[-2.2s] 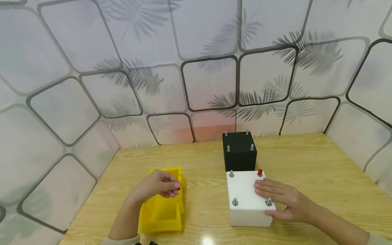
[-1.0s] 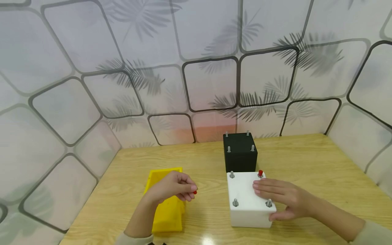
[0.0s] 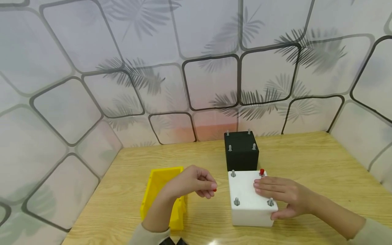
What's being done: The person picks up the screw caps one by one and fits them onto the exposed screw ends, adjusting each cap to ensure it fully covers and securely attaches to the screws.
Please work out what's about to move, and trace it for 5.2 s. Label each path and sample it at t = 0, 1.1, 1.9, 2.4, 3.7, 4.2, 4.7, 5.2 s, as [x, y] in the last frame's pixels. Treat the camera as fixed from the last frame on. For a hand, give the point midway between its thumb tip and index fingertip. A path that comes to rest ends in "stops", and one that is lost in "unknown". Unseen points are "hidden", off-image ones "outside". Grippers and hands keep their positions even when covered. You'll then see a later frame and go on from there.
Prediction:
red screw cap: [214, 190] [239, 189] [262, 196] [270, 196] [273, 200] [274, 202] [273, 198] [273, 198]
left hand: [217, 188] [241, 187] [263, 193] [271, 193] [274, 197] [275, 198] [271, 193] [261, 186]

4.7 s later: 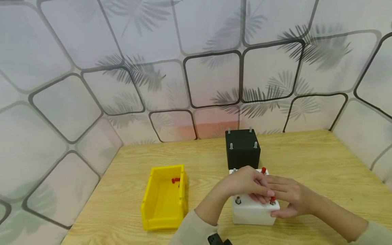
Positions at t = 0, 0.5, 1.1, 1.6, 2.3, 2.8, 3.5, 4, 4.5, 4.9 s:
left hand: [271, 193] [262, 186] [254, 184] [247, 181] [234, 178] [223, 178] [208, 173] [196, 172] [181, 173] [177, 173]

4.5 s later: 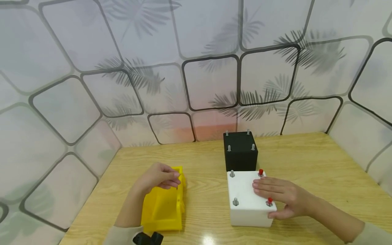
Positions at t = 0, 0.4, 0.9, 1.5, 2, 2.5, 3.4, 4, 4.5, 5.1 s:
left hand: [179, 175] [175, 175] [175, 179] [173, 184] [170, 185] unknown

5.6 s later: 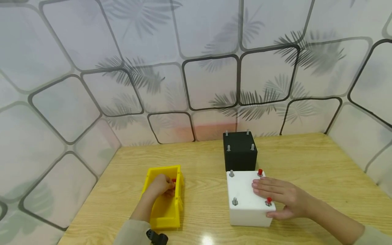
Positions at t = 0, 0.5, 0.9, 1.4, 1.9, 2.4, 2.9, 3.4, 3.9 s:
red screw cap: [173, 185] [173, 186] [173, 185] [172, 185] [171, 185] [174, 185] [180, 184] [190, 183] [200, 182]
left hand: [174, 188] [174, 188] [175, 186] [173, 185] [172, 184] [176, 182] [183, 182] [193, 180] [201, 178]

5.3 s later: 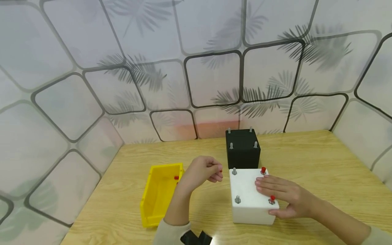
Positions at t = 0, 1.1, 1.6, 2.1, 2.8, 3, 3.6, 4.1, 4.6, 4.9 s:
red screw cap: [220, 171] [233, 167] stops
left hand: [223, 168] [235, 165] [237, 166] [237, 168] [237, 169] [237, 169] [232, 168] [228, 169] [225, 170] [221, 168]

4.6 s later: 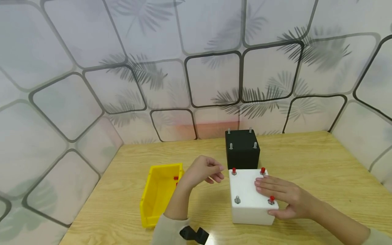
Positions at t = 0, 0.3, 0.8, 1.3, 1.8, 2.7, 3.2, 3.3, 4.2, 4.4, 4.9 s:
left hand: [224, 169] [220, 167] [211, 166] [200, 165] [191, 165] [176, 171] [175, 177] [175, 178] [177, 180] [177, 180] [177, 184]

